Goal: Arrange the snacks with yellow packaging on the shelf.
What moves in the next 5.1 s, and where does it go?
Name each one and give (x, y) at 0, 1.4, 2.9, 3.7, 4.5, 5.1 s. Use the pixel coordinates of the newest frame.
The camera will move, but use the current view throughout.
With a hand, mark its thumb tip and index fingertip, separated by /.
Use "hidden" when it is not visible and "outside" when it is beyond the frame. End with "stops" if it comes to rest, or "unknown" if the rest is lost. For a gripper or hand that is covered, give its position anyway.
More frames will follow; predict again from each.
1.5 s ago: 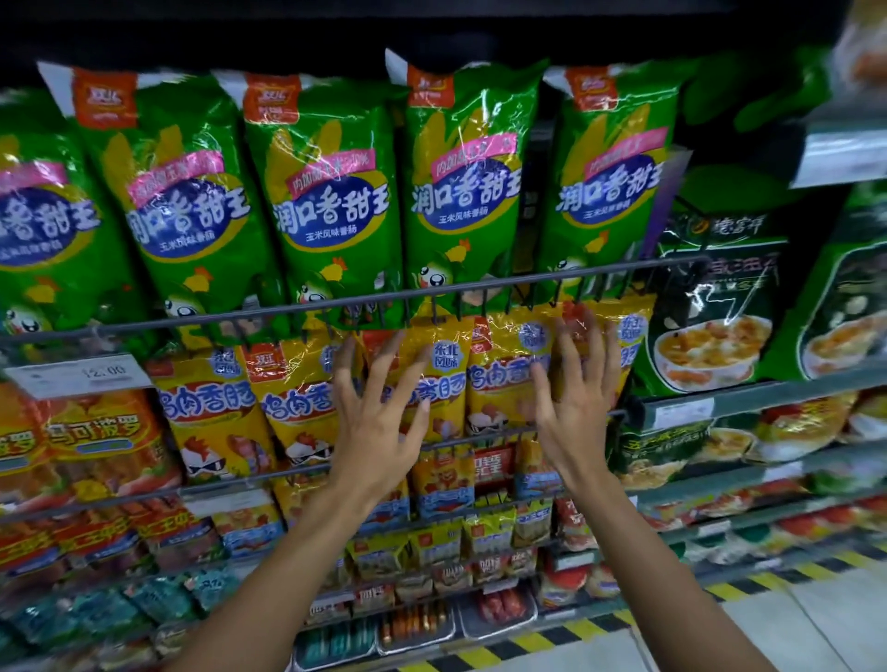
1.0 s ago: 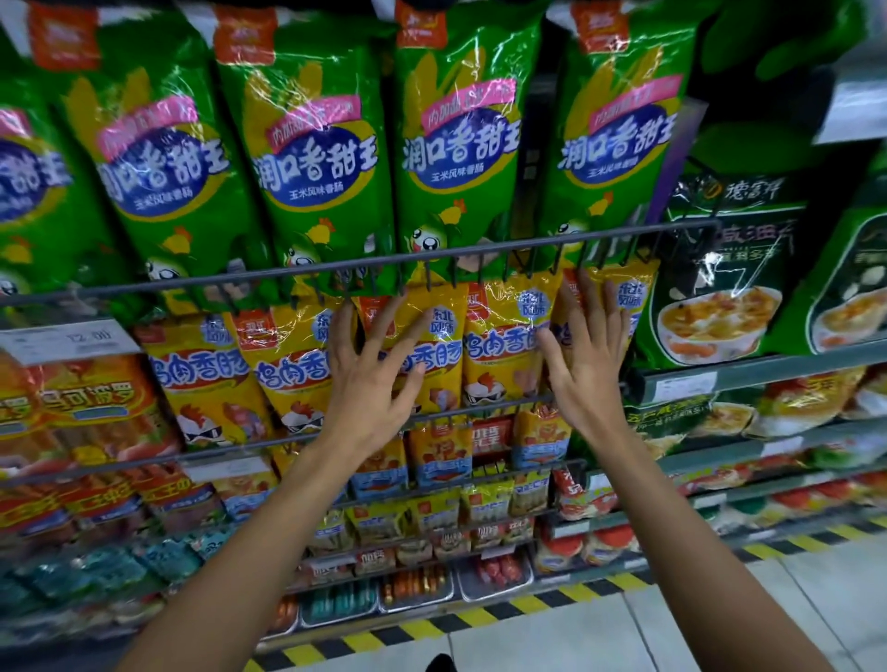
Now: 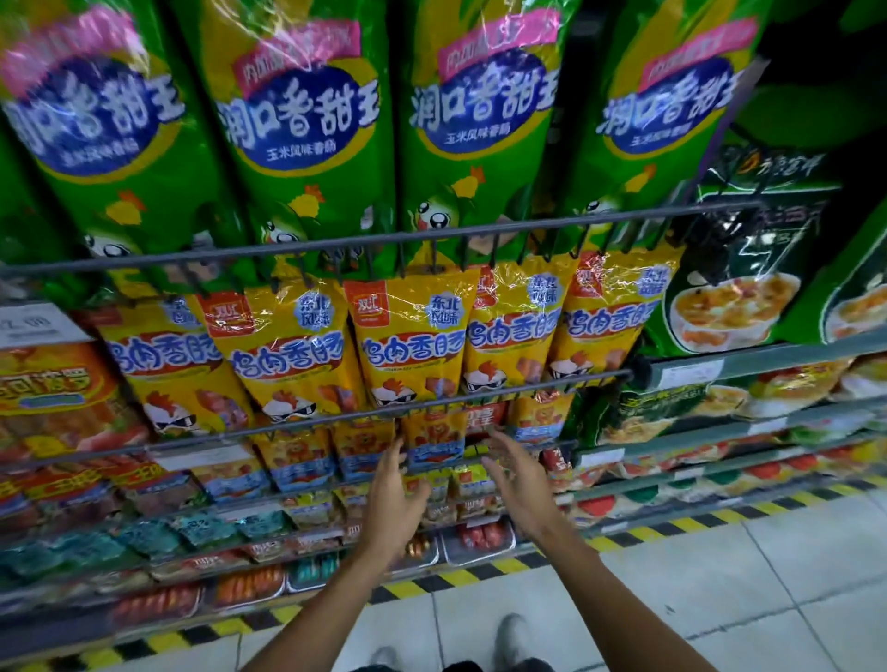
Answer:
small yellow and blue sausage pack: (435, 432) (476, 428) stops
small yellow and blue sausage pack: (363, 446) (363, 446) (368, 446) (400, 441) stops
left hand: (429, 476)/(400, 434) (461, 437)/(440, 436) (347, 473)/(335, 451) (385, 455)/(369, 452) (289, 485)/(277, 473) (276, 471)/(269, 463)
right hand: (481, 459)/(487, 432) (498, 436)/(503, 449) (393, 452)/(396, 459) (423, 450)/(425, 456) (364, 480)/(365, 462) (330, 463)/(335, 454)

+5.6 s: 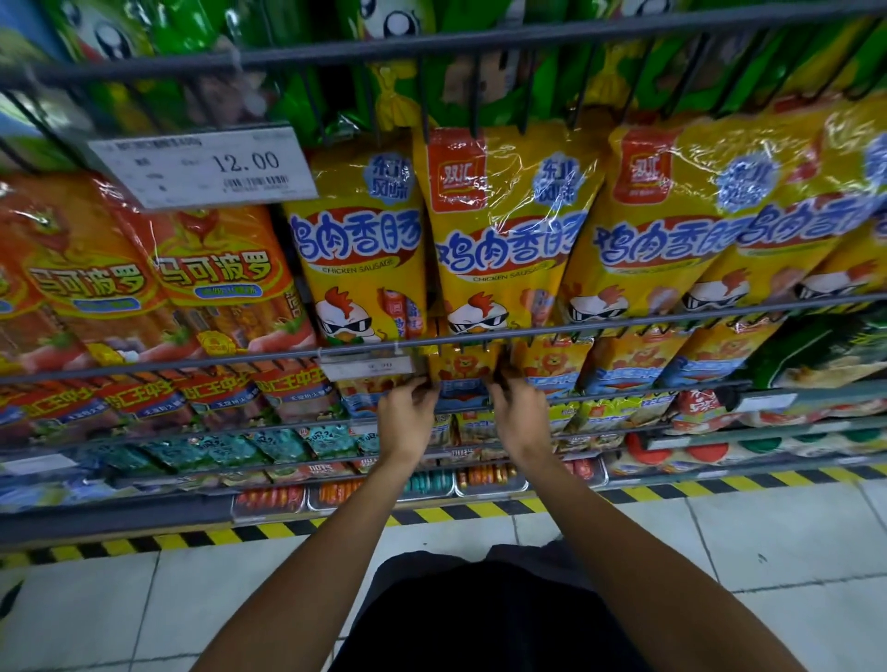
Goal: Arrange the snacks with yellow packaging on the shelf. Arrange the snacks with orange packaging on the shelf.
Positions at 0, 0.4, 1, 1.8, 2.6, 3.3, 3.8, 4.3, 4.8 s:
left hand: (437, 386)/(428, 378) (432, 389)/(427, 384) (363, 417)/(340, 396) (358, 404)/(354, 390) (359, 397)/(352, 395) (389, 424)/(388, 405) (449, 413)/(430, 379) (451, 422)/(447, 359) (448, 427)/(463, 370)
right hand: (493, 382)/(491, 383) (493, 385)/(490, 380) (409, 405)/(419, 385) (407, 390)/(404, 390) (411, 395)/(408, 403) (493, 391)/(497, 386) (493, 382)/(496, 384) (466, 405)/(483, 375) (526, 396)/(550, 353)

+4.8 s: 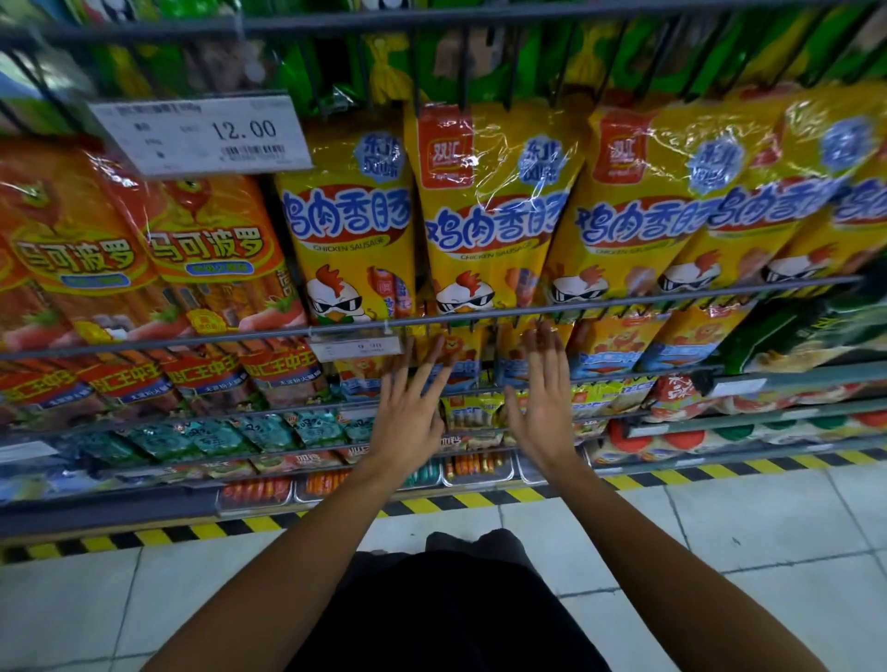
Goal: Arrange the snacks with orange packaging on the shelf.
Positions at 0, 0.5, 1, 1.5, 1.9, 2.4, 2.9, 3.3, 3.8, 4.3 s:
left hand: (435, 410)/(450, 353) (372, 430)/(381, 384) (206, 448)/(193, 390) (246, 433)/(258, 377) (190, 440)/(201, 388) (130, 457)/(123, 395) (36, 430)/outside (53, 422)/(14, 388) (32, 435)/(16, 389) outside
right hand: (511, 379)/(534, 336) (480, 413)/(485, 371) (297, 408)/(332, 369) (328, 382)/(334, 367) (278, 406)/(291, 376) (201, 429)/(234, 390) (183, 420)/(224, 380) (54, 452)/(65, 398) (47, 454)/(71, 395) (92, 463)/(94, 411)

